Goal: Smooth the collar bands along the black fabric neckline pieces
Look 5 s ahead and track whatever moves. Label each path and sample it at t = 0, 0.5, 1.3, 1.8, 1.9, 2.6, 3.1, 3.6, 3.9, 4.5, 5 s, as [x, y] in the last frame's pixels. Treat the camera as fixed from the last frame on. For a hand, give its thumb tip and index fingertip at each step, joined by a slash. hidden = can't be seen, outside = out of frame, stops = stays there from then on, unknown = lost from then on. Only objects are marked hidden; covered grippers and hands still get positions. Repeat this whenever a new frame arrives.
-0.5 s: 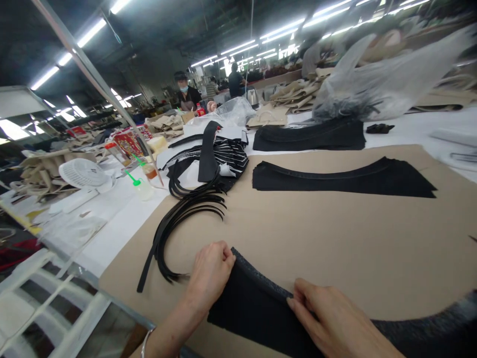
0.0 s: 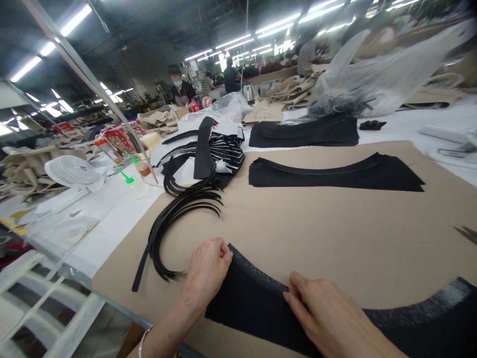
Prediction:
thin black collar band strip: [286, 298] [285, 300] [290, 301] [320, 309] [319, 309] [319, 312] [334, 317] [347, 320] [351, 325] [340, 319] [341, 320]
left hand: [224, 254]/[227, 261] [225, 254]/[226, 253] [253, 304]/[272, 286] [246, 309]/[284, 295] [247, 310]/[285, 296] [248, 308]/[285, 296] [311, 340]/[329, 316] [323, 342]/[352, 333] [320, 341]/[357, 342] [321, 345]/[331, 319] [328, 350]/[337, 324]
right hand: [292, 290]/[294, 307] [292, 292]/[292, 300] [298, 297]/[301, 293] [333, 313]/[337, 327] [332, 311]/[336, 325] [333, 312]/[335, 304] [347, 316]/[362, 317] [389, 328]/[401, 347] [374, 334]/[387, 349] [394, 336]/[396, 346] [390, 333]/[397, 344]

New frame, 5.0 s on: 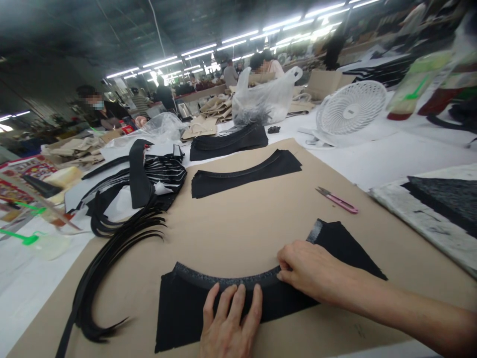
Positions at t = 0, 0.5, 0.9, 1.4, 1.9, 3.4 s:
thin black collar band strip: [261, 282] [269, 280] [275, 279] stops
left hand: [253, 311]/[259, 287] [263, 310]/[278, 280] [269, 301]/[282, 277] [271, 293]/[284, 276] [272, 291]/[285, 275] [303, 279]/[310, 261]
right hand: [287, 274]/[291, 279] [287, 272]/[290, 275] [311, 261]/[315, 262] [319, 253]/[319, 257] [316, 253]/[318, 254] [330, 230]/[320, 226]

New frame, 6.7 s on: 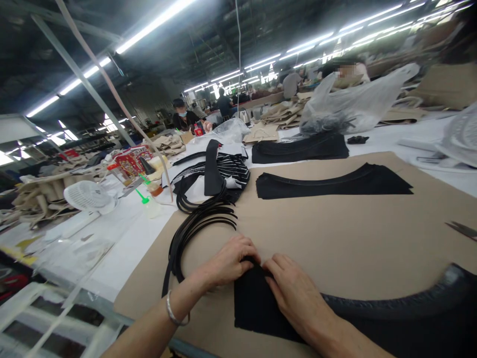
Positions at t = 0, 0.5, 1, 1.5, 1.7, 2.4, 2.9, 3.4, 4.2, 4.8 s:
black fabric neckline piece: [350, 322] [347, 322] [348, 321] [342, 317] [342, 318] [338, 314] [337, 313] [340, 313] [339, 328] [355, 319]
thin black collar band strip: [343, 309] [341, 309] [342, 310] [340, 307] [340, 308] [335, 307] [335, 307] [336, 307] [351, 309] [358, 311]
left hand: [252, 263]/[260, 267] [248, 261]/[255, 269] [252, 266]/[254, 269] [234, 252]/[248, 258] [236, 262]/[249, 267] [236, 272]/[249, 266] [235, 273]/[249, 266] [234, 274]/[250, 265] [231, 276]/[249, 264] [230, 276]/[251, 267]
right hand: [273, 277]/[262, 274] [280, 285]/[262, 278] [279, 285]/[261, 275] [278, 287]/[259, 275] [278, 290]/[257, 272] [272, 284]/[250, 262] [266, 284]/[249, 262] [267, 287]/[247, 260] [272, 286]/[247, 256] [260, 293]/[251, 264]

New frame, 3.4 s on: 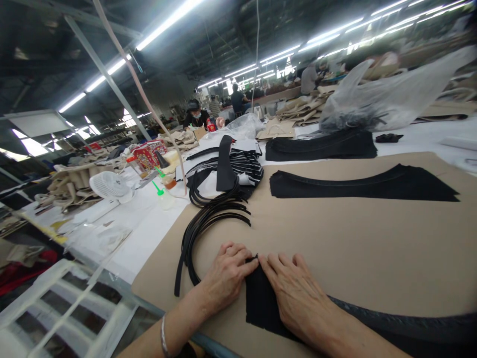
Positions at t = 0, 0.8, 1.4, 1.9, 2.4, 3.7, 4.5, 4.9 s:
black fabric neckline piece: [361, 324] [363, 342] [387, 337] [390, 336] [384, 325] [391, 324] stops
thin black collar band strip: [360, 318] [380, 323] [387, 325] [377, 316] [374, 308] [378, 307] stops
left hand: [246, 271]/[263, 263] [243, 273]/[263, 263] [242, 272]/[264, 265] [243, 266]/[258, 265] [242, 253]/[238, 241] [286, 273]/[305, 281] [271, 266]/[283, 265] [268, 272]/[285, 270]
right hand: [281, 287]/[260, 258] [287, 287]/[260, 254] [274, 292]/[264, 263] [313, 300]/[305, 285] [321, 298]/[315, 292] [319, 286]/[306, 285] [322, 293]/[309, 294] [320, 292]/[302, 285]

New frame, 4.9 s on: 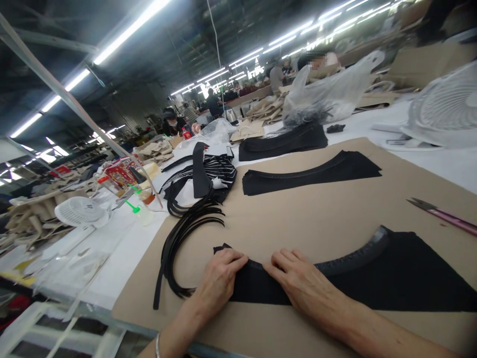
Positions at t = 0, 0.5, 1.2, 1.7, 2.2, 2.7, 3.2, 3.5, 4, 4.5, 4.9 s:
black fabric neckline piece: [328, 284] [327, 292] [323, 306] [323, 307] [323, 308] [323, 310] [325, 309] [325, 311] [326, 310] [324, 309] [332, 316]
thin black collar band strip: [319, 272] [314, 277] [307, 281] [307, 282] [307, 283] [306, 288] [307, 285] [305, 287] [306, 287] [303, 288] [315, 294]
left hand: [236, 266]/[251, 261] [231, 277]/[247, 267] [275, 288]/[286, 284] [278, 289]/[294, 287] [280, 288]/[297, 289] [285, 313]/[301, 288] [279, 308]/[293, 281] [279, 314]/[293, 284] [264, 299]/[265, 273] [260, 303]/[275, 281] [258, 309]/[272, 289]
right hand: [279, 273]/[265, 271] [291, 275]/[275, 260] [309, 286]/[299, 278] [313, 288]/[305, 285] [312, 288]/[306, 287] [318, 294]/[312, 303] [320, 292]/[307, 297] [317, 294]/[303, 296] [324, 290]/[302, 284] [318, 290]/[313, 299] [350, 310]/[337, 295]

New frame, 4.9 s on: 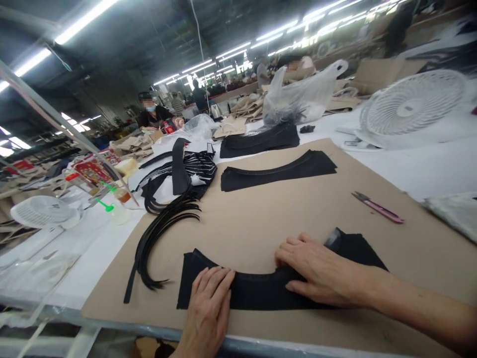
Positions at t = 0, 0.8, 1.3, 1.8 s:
black fabric neckline piece: [279, 291] [292, 291] [293, 290] [302, 304]
thin black collar band strip: [268, 275] [283, 270] [283, 272] [295, 284]
left hand: [222, 292]/[235, 274] [269, 279]/[286, 276] [271, 310]/[287, 281] [283, 288]/[289, 268]
right hand: [293, 285]/[285, 275] [303, 273]/[293, 276] [302, 275]/[301, 285] [314, 290]/[307, 276]

